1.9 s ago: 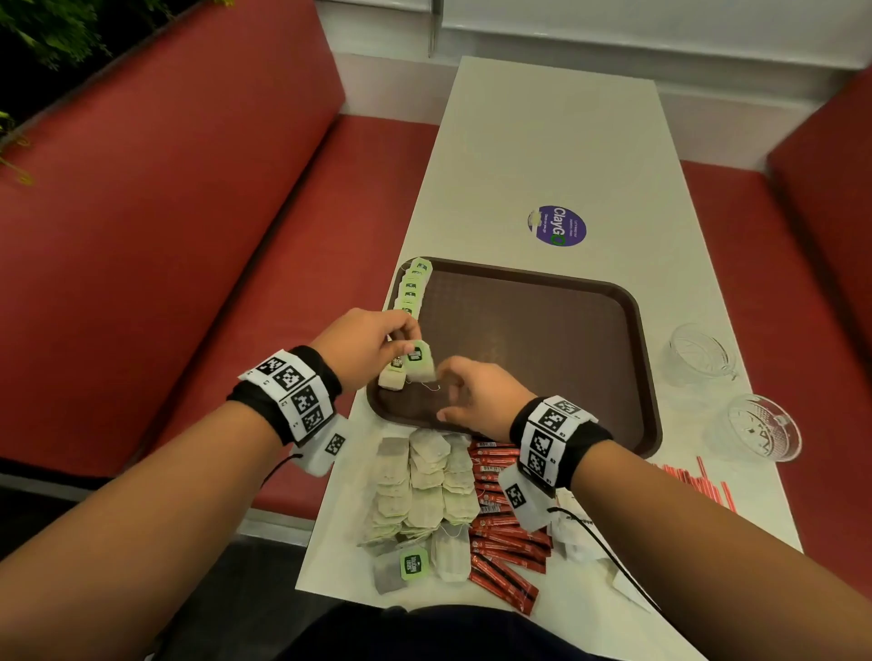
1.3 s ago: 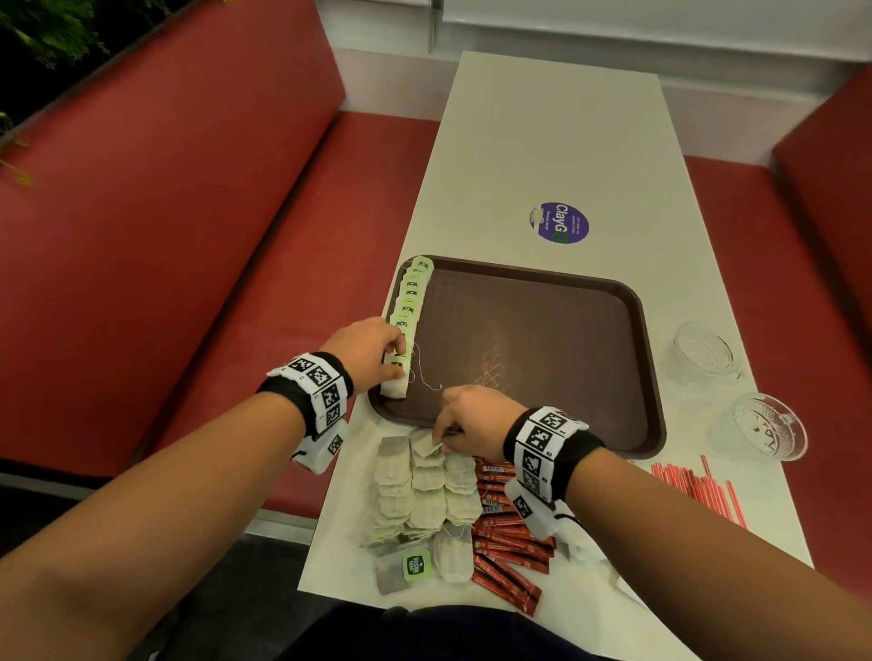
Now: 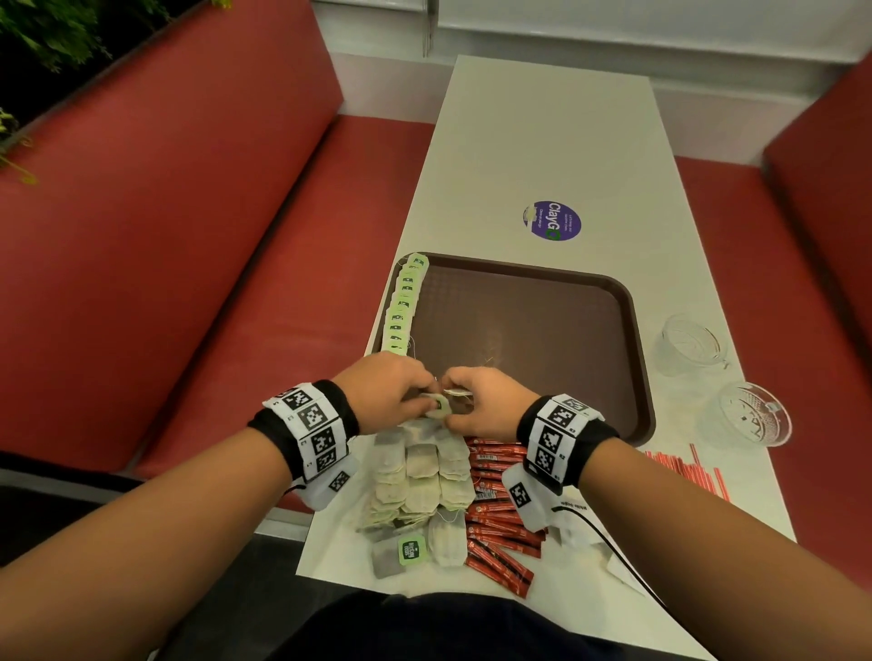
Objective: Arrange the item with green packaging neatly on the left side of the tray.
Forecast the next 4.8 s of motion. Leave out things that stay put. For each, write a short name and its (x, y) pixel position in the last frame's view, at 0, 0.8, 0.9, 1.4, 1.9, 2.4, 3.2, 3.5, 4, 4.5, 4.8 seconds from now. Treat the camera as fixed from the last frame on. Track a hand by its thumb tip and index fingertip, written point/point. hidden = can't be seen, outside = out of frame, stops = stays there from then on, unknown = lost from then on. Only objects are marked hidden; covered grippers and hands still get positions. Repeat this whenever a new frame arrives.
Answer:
tea bag with green tag: (437, 406) (390, 380) (392, 378) (396, 378) hidden hidden hidden hidden hidden hidden hidden
tea bag with green tag: (459, 395) (460, 379) (460, 379) (461, 370) (449, 364) (401, 367) (394, 381) (394, 377) (395, 370) stops
tea bag with green tag: hidden hidden hidden hidden hidden hidden hidden (420, 435) (427, 448) (442, 358) (437, 284)
tea bag with green tag: hidden hidden hidden hidden hidden (451, 440) (449, 439) (457, 412) (466, 406) (471, 366) (481, 347)
left hand: (434, 402)/(434, 402) (386, 364)/(393, 360) (391, 365)/(395, 351) (397, 391)/(398, 372) (439, 364)/(438, 359) (398, 346)/(400, 348) (396, 398)/(395, 376) (420, 412)/(413, 402) (427, 434)/(425, 437) (442, 378)/(441, 365) (436, 295)/(423, 294)
right hand: (442, 420)/(442, 402) (457, 384)/(457, 383) (457, 384)/(456, 384) (455, 376)/(458, 377) (432, 373)/(442, 375) (445, 430)/(437, 409) (458, 434)/(461, 438) (459, 422)/(475, 419) (460, 419)/(468, 408) (442, 372)/(445, 372) (469, 353)/(472, 340)

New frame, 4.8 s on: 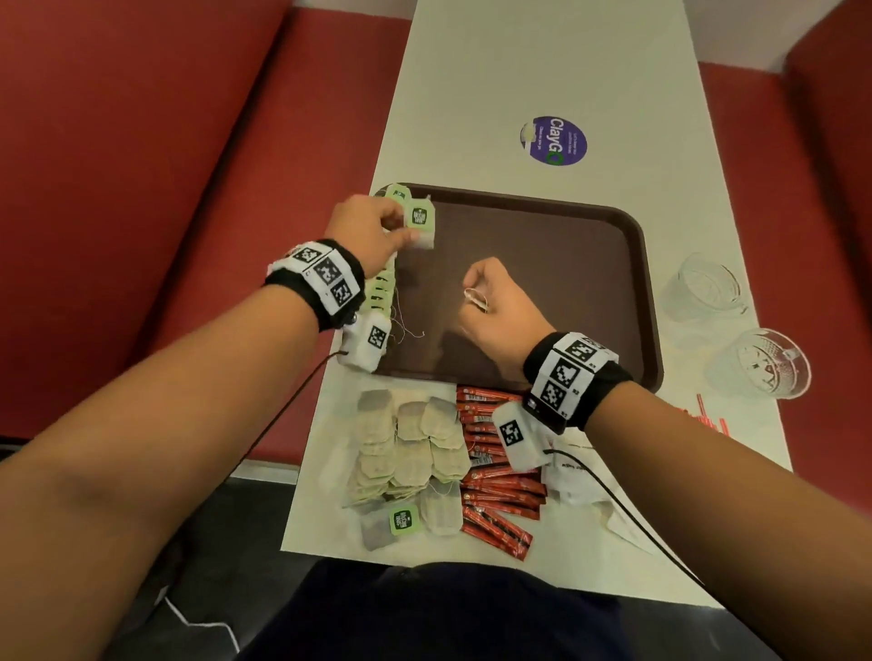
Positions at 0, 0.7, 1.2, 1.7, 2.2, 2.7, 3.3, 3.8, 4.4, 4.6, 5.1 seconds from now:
tea bag with green tag: (420, 222) (432, 211) (418, 203) (418, 203) hidden hidden hidden hidden hidden hidden hidden
tea bag with green tag: (476, 300) (477, 273) (468, 274) (463, 274) (462, 247) (422, 213) (419, 211) stops
tea bag with green tag: hidden hidden hidden hidden hidden hidden hidden (412, 420) (420, 415) (425, 376) (437, 302)
tea bag with green tag: hidden hidden hidden hidden hidden (439, 419) (439, 419) (440, 422) (444, 400) (452, 361) (468, 313)
left hand: (420, 235)/(405, 234) (434, 228)/(426, 218) (404, 217)/(386, 215) (421, 214)/(385, 219) (460, 227)/(455, 226) (422, 194)/(419, 196) (432, 213)/(412, 212) (431, 346)/(426, 339) (419, 411)/(413, 408) (420, 364)/(417, 367) (435, 300)/(430, 293)
right hand: (460, 306)/(464, 290) (468, 273)/(470, 282) (462, 267)/(466, 272) (458, 266)/(463, 271) (461, 282)/(471, 258) (477, 385)/(467, 377) (477, 384)/(467, 379) (439, 437)/(434, 409) (440, 404)/(447, 402) (450, 366)/(466, 373) (433, 313)/(435, 313)

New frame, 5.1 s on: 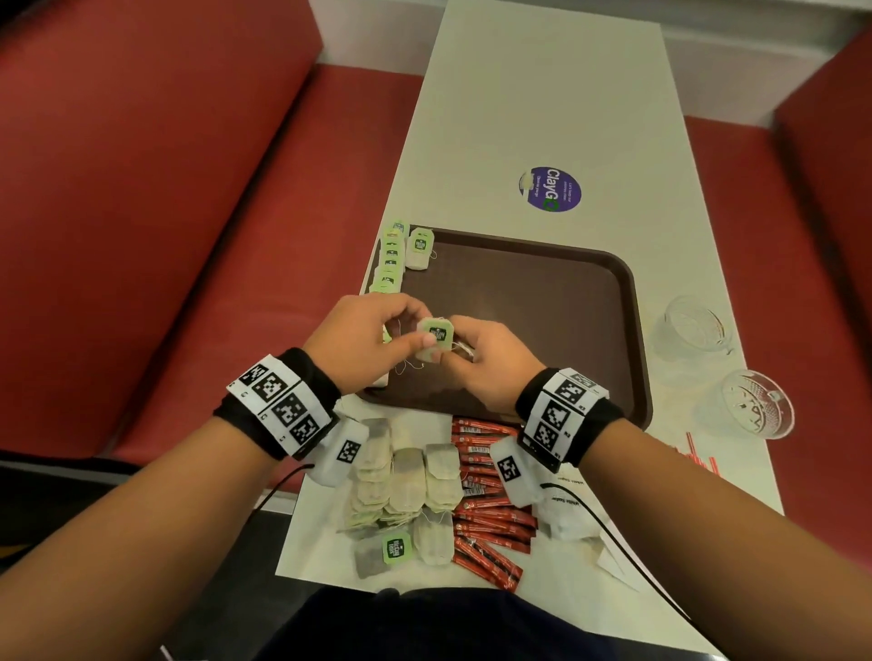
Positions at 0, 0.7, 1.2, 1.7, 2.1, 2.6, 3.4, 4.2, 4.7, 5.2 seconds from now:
tea bag with green tag: (435, 338) (418, 259) hidden hidden hidden hidden hidden hidden hidden hidden
tea bag with green tag: (463, 349) (481, 319) (467, 323) (472, 300) (425, 258) (416, 269) stops
tea bag with green tag: hidden hidden hidden hidden hidden hidden (373, 439) (375, 437) (414, 376) (402, 322)
tea bag with green tag: hidden hidden hidden hidden hidden hidden hidden (433, 436) (443, 386) (454, 334)
left hand: (433, 336)/(428, 329) (412, 257)/(400, 237) (430, 260)/(419, 258) (477, 290)/(471, 285) (426, 249)/(421, 245) (420, 250)/(408, 233) (439, 352)/(434, 350) (378, 430)/(376, 428) (405, 363)/(405, 363) (397, 315)/(402, 312)
right hand: (430, 348)/(432, 348) (472, 318)/(479, 329) (461, 322)/(463, 318) (466, 298)/(468, 302) (461, 339)/(462, 329) (466, 414)/(454, 407) (444, 464)/(443, 439) (434, 433)/(447, 434) (407, 394)/(421, 370) (448, 342)/(447, 340)

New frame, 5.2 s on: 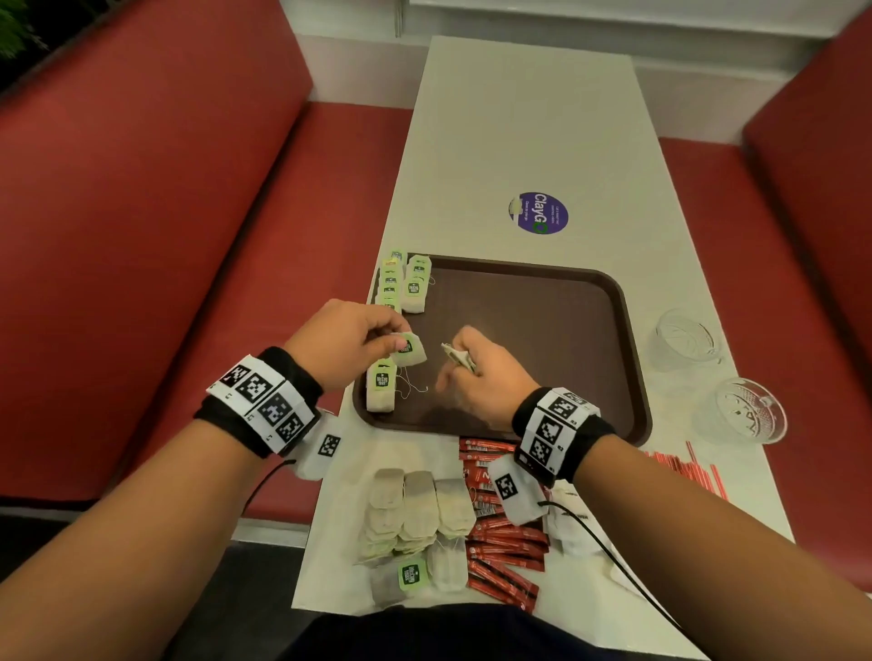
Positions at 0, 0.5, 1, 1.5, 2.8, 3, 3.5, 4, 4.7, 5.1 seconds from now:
tea bag with green tag: (407, 349) (431, 331) (412, 318) (414, 308) (416, 307) (416, 307) hidden hidden hidden hidden
tea bag with green tag: (458, 357) (457, 334) (465, 332) (468, 331) (451, 299) (426, 289) (414, 312) (417, 324) hidden hidden
tea bag with green tag: hidden hidden hidden hidden (476, 319) (479, 325) (477, 336) (473, 337) (459, 325) (432, 302)
left hand: (403, 342)/(407, 339) (432, 321)/(437, 321) (416, 303)/(415, 301) (429, 285)/(403, 283) (442, 284)/(444, 284) (421, 282)/(422, 282) (416, 294)/(416, 285) (427, 303)/(414, 292) (456, 320)/(454, 319) (428, 294)/(430, 290)
right hand: (452, 365)/(452, 364) (436, 340)/(438, 339) (455, 340)/(451, 345) (466, 345)/(463, 341) (459, 316)/(457, 329) (465, 332)/(463, 330) (470, 347)/(468, 346) (464, 340)/(469, 343) (451, 333)/(455, 337) (468, 334)/(474, 318)

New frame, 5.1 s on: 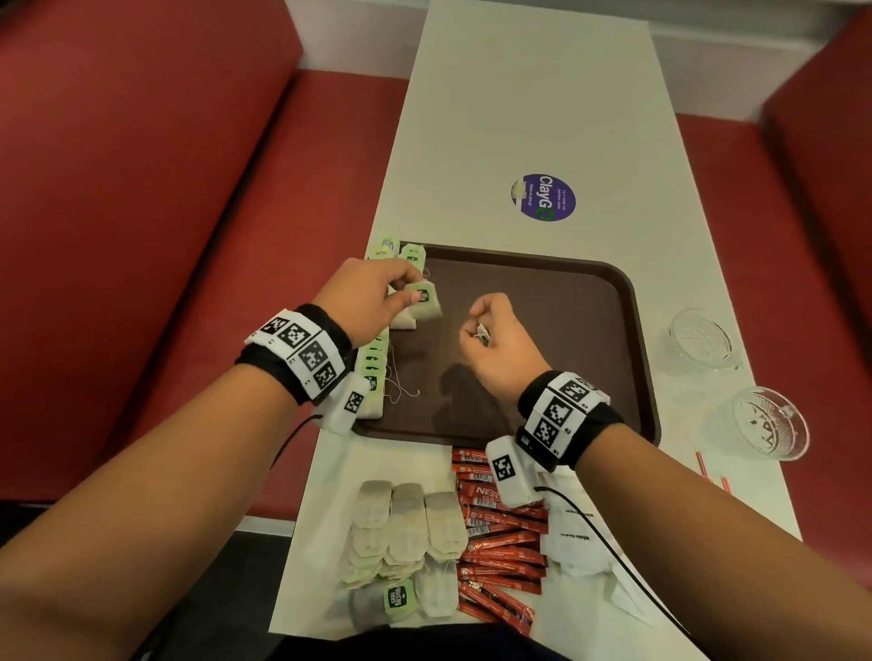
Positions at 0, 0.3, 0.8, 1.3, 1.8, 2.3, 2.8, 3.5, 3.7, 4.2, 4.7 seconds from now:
tea bag with green tag: (424, 300) (402, 330) hidden hidden hidden hidden hidden hidden hidden hidden hidden
tea bag with green tag: (482, 334) (479, 342) (469, 345) (468, 332) (435, 316) (404, 328) (404, 337) stops
tea bag with green tag: hidden hidden hidden hidden hidden (373, 501) (373, 501) (371, 505) (371, 497) (389, 454) (418, 406)
tea bag with green tag: hidden hidden hidden hidden hidden (443, 516) (443, 516) (442, 518) (440, 515) (465, 440) (454, 403)
left hand: (419, 292)/(421, 286) (402, 314)/(401, 304) (422, 316)/(403, 298) (463, 320)/(452, 318) (424, 298)/(426, 298) (402, 307)/(399, 305) (422, 316)/(390, 303) (376, 547)/(381, 506) (373, 523)/(382, 499) (391, 454)/(397, 454) (417, 405)/(428, 399)
right hand: (463, 336)/(469, 319) (468, 344)/(477, 348) (458, 346)/(462, 348) (449, 335)/(454, 336) (433, 352)/(445, 344) (456, 448)/(453, 437) (456, 450)/(455, 436) (455, 564)/(442, 522) (448, 544)/(441, 522) (459, 453)/(465, 463) (426, 413)/(428, 418)

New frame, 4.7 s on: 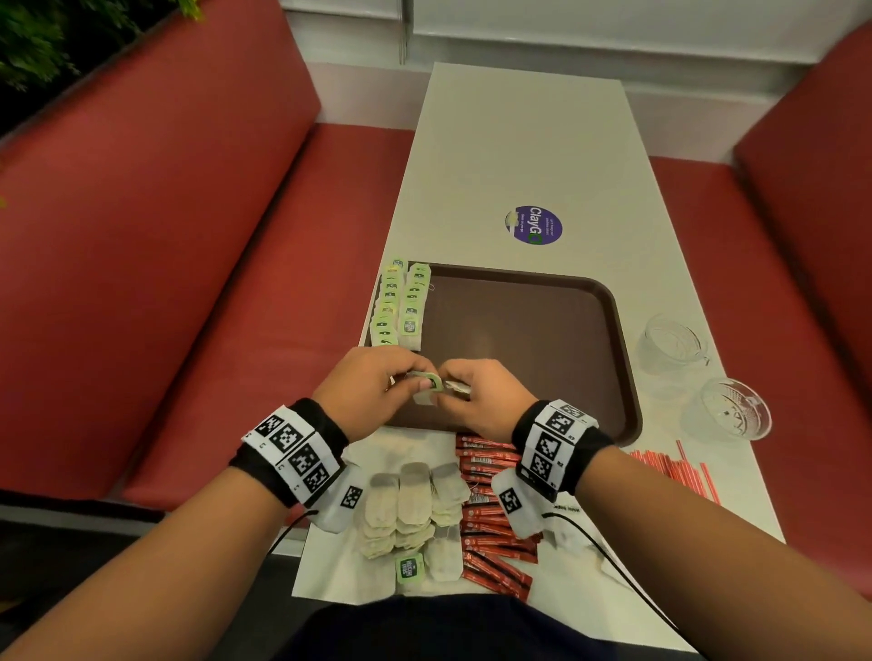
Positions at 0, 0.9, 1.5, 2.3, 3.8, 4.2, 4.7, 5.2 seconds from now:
tea bag with green tag: (426, 387) (411, 340) (408, 341) hidden hidden hidden hidden hidden
tea bag with green tag: (458, 388) (473, 355) (465, 352) (445, 352) hidden (409, 355) stops
tea bag with green tag: hidden hidden hidden hidden (415, 483) (415, 499) (416, 496) (411, 448)
tea bag with green tag: hidden hidden hidden hidden (449, 484) (448, 488) (444, 488) (441, 438)
left hand: (426, 384)/(435, 379) (411, 341)/(394, 325) (404, 337)/(386, 333) (437, 343)/(435, 343) (443, 360)/(435, 353) (415, 535)/(415, 496) (411, 493)/(421, 483) (415, 442)/(420, 435)
right hand: (434, 395)/(436, 397) (466, 361)/(470, 353) (457, 354)/(465, 356) (430, 361)/(438, 362) (449, 468)/(444, 447) (467, 500)/(447, 482) (453, 498)/(439, 485) (442, 444)/(451, 441)

